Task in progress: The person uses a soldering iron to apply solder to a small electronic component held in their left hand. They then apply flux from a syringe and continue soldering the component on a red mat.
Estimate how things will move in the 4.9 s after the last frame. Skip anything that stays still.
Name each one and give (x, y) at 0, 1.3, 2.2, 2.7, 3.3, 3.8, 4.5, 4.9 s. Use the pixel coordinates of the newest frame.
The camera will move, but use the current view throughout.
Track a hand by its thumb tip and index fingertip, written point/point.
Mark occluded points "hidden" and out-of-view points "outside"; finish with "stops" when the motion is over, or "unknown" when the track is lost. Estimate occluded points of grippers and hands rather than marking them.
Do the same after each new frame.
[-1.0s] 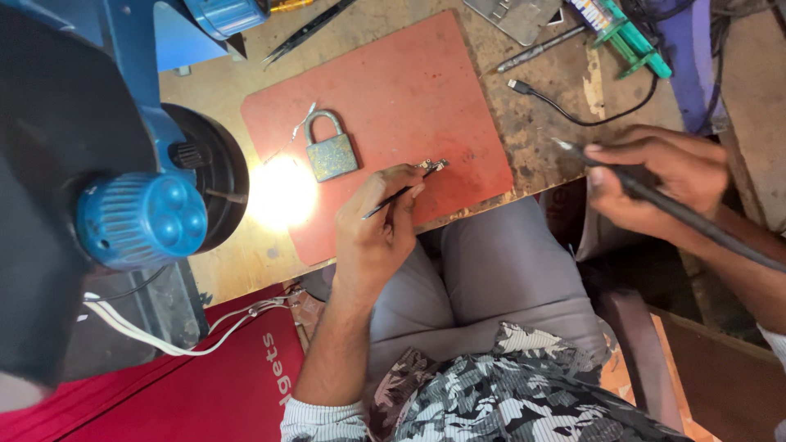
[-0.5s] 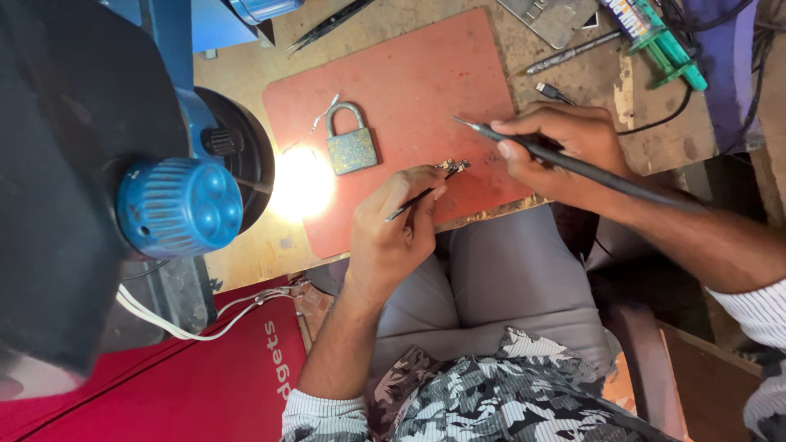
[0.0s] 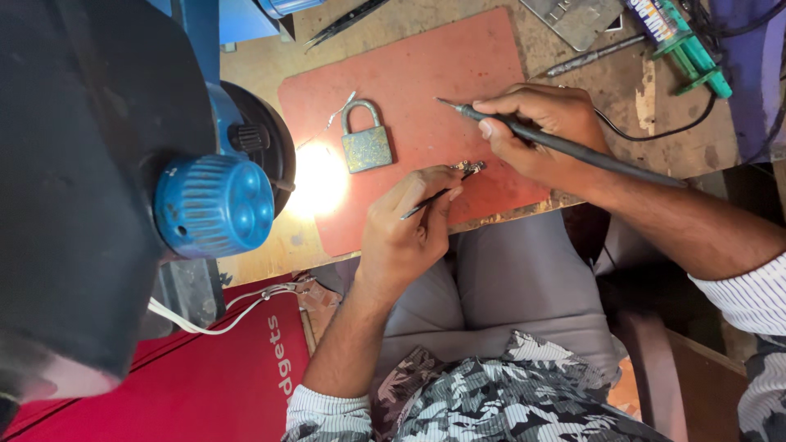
black soldering iron: (526, 131) (563, 194) (559, 203) (561, 200) (557, 198) (558, 202) (552, 206) (558, 199)
right hand: (487, 125)/(482, 105) (533, 188)/(533, 174) (531, 195)/(534, 182) (531, 192)/(532, 177) (529, 192)/(532, 180) (530, 196)/(532, 182) (528, 200)/(533, 188) (529, 192)/(530, 178)

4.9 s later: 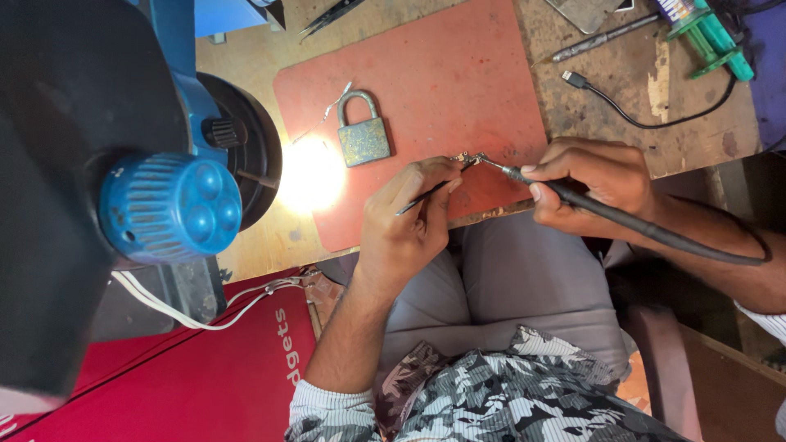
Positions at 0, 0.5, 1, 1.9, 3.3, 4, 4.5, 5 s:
black soldering iron: (562, 192) (561, 189) (567, 190) (561, 194) (481, 170) (511, 176) (558, 213) (554, 209)
thin black tweezers: (435, 189) (434, 190) (433, 189) (431, 191) (356, 186) (403, 190) (420, 184) (418, 182)
left hand: (451, 179)/(449, 171) (449, 179)/(449, 171) (449, 179)/(449, 172) (447, 179)/(447, 171) (381, 178)/(369, 168) (424, 185)/(416, 178) (432, 183)/(431, 173) (432, 180)/(431, 170)
right hand: (532, 184)/(533, 169) (532, 184)/(529, 171) (536, 182)/(535, 167) (530, 188)/(538, 179) (446, 179)/(463, 147) (481, 180)/(476, 156) (529, 196)/(537, 185) (524, 190)/(530, 179)

